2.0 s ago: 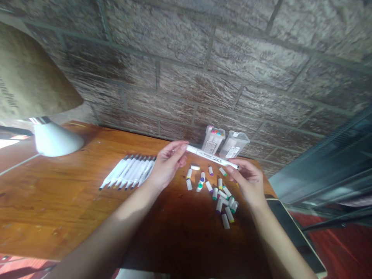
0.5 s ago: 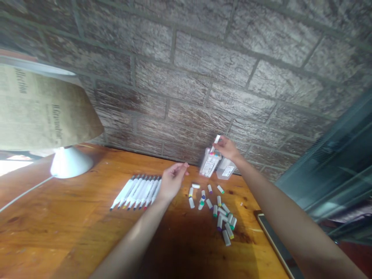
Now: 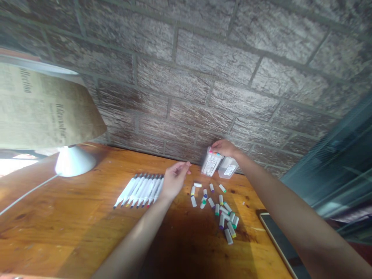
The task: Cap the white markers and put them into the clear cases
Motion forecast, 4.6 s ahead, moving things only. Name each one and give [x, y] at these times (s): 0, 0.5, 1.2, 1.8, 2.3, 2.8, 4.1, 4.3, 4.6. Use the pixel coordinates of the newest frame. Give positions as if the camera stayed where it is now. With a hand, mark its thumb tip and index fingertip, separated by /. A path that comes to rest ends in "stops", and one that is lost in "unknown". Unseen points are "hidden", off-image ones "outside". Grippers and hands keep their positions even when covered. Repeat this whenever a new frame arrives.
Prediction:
white dual-tip green marker: [159, 190] [159, 190] [159, 190] [159, 190] [162, 187] [197, 171] [197, 178] [198, 179] [201, 180]
left hand: [191, 164]/[191, 168] [191, 164]/[191, 169] [195, 170]/[193, 179] [172, 178]/[167, 182] [173, 189]/[168, 191] [212, 172]/[207, 176] [206, 181]/[207, 174] [207, 184]/[209, 176] [209, 184]/[210, 176]
right hand: [210, 150]/[211, 150] [210, 151]/[210, 150] [236, 166]/[232, 176] [230, 176]/[227, 188] [230, 177]/[225, 189] [226, 179]/[221, 187] [211, 199]/[208, 201] [213, 195]/[209, 198] [217, 189]/[215, 190]

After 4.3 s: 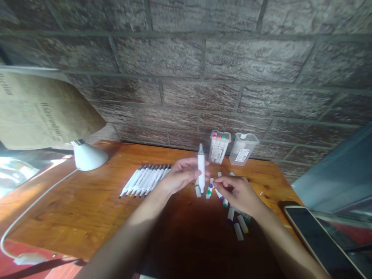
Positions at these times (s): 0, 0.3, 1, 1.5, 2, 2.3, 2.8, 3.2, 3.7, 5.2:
white dual-tip green marker: [201, 168] [204, 169] [220, 178] [248, 156] [244, 167] [237, 170] [246, 167] [245, 173] [238, 173] [250, 167]
white cap with green end: [209, 194] [209, 194] [209, 194] [212, 187] [207, 166] [208, 168] stops
left hand: [202, 174]/[207, 164] [206, 173]/[209, 164] [216, 179]/[216, 179] [215, 190]/[216, 187] [207, 165]/[209, 167] [209, 166]/[210, 168] [207, 165]/[207, 166] stops
right hand: [216, 185]/[213, 189] [221, 179]/[219, 180] [225, 178]/[220, 171] [240, 162]/[242, 166] [235, 171]/[236, 166] [226, 177]/[227, 170] [236, 174]/[236, 171] [233, 178]/[233, 174] [231, 177]/[231, 177] [235, 172]/[236, 170]

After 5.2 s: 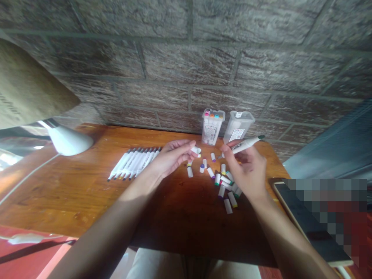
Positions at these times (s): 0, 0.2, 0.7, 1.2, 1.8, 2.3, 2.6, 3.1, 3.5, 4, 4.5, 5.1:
white dual-tip green marker: [242, 146] [243, 146] [251, 143] [252, 143] [255, 147] [244, 154] [237, 155] [250, 151] [257, 153] [241, 162] [256, 152] [258, 151]
white cap with green end: [196, 150] [197, 151] [197, 152] [200, 153] [200, 149] [199, 150] [200, 154] [197, 151] [200, 154] [201, 158] [197, 153] [197, 154]
left hand: [197, 144]/[196, 149] [198, 146]/[197, 149] [197, 148]/[200, 146] [198, 151]/[202, 143] [198, 151]/[196, 146] [200, 155]/[201, 147] [202, 159]/[202, 150] [197, 155]/[196, 147] [200, 159]/[199, 150] [202, 163]/[202, 156] [197, 160]/[193, 152] [196, 159]/[193, 151]
right hand: [225, 150]/[226, 148] [226, 149]/[228, 147] [231, 145]/[231, 144] [235, 144]/[234, 144] [240, 145]/[239, 144] [227, 153]/[224, 150] [221, 156]/[218, 153] [230, 152]/[228, 152] [236, 151]/[234, 153] [221, 162]/[219, 161] [233, 152]/[232, 153] [235, 150]/[233, 151]

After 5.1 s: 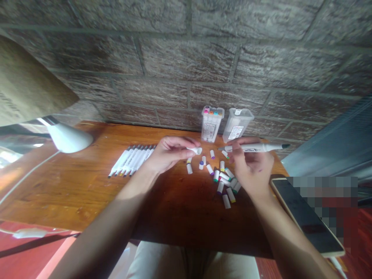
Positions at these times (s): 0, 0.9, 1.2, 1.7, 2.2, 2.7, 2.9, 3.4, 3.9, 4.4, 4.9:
white dual-tip green marker: [256, 147] [253, 137] [254, 136] [248, 137] [237, 138] [234, 140] [232, 141] [212, 154] [219, 146] [220, 146] [209, 149]
white cap with green end: [196, 150] [193, 142] [197, 142] [203, 147] [199, 143] [198, 144] [194, 140] [195, 141] [203, 150] [202, 149] [195, 141]
left hand: [195, 156]/[192, 148] [193, 137]/[193, 140] [194, 140]/[194, 141] [203, 153]/[203, 137] [201, 150]/[200, 139] [200, 149]/[196, 140] [196, 143]/[191, 137] [195, 145]/[193, 135] [205, 154]/[202, 144] [204, 154]/[203, 144] [196, 142]/[195, 135]
right hand: [233, 147]/[232, 148] [242, 132]/[245, 135] [246, 132]/[248, 134] [243, 133]/[245, 139] [233, 139]/[231, 134] [230, 140]/[229, 137] [225, 143]/[223, 139] [205, 168]/[208, 159] [211, 163]/[213, 157] [218, 157]/[219, 149] [208, 162]/[209, 155]

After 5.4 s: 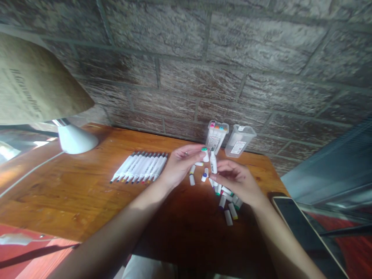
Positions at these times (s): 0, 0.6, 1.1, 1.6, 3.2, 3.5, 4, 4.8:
white dual-tip green marker: [213, 164] [214, 164] [236, 154] [233, 156] [234, 156] [233, 158] stops
white cap with green end: [205, 154] [206, 155] [206, 157] [207, 159] [209, 188] [206, 186] [204, 184] [202, 182]
left hand: [206, 155]/[204, 147] [206, 158]/[204, 149] [208, 160]/[207, 150] [209, 161]/[207, 152] [207, 193]/[208, 193] [205, 189]/[206, 188] [203, 188]/[205, 185] [211, 170]/[210, 170]
right hand: [212, 178]/[212, 171] [211, 180]/[214, 174] [231, 160]/[235, 158] [228, 162]/[232, 159] [229, 164]/[233, 159] [229, 166]/[231, 162] stops

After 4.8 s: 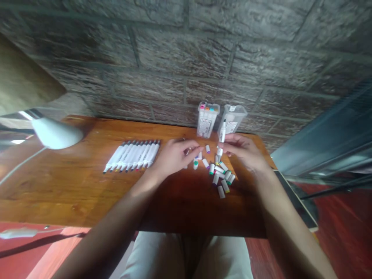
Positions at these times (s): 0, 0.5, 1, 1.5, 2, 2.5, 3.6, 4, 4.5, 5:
white dual-tip green marker: [221, 139] [233, 131] [209, 144] [197, 142] [185, 132] [178, 129] stops
white cap with green end: [212, 169] [212, 169] [212, 169] [212, 169] [209, 167] [202, 167] stops
white cap with green end: [224, 167] [224, 167] hidden hidden hidden hidden [217, 169] [211, 167] stops
left hand: [201, 151]/[201, 152] [206, 155]/[208, 151] [203, 147]/[204, 143] [199, 142]/[197, 139] [185, 130]/[183, 127] [179, 126]/[177, 124] [179, 126]/[176, 125] [178, 125]/[175, 125] [179, 126]/[176, 125] [181, 127]/[179, 127]
right hand: [220, 146]/[219, 141] [229, 138]/[230, 135] [209, 156]/[219, 147] [210, 165]/[212, 158] [210, 169]/[207, 165] [203, 166]/[200, 164] [220, 172]/[218, 174] [215, 170]/[209, 169] [211, 172]/[206, 171] [221, 170]/[219, 167]

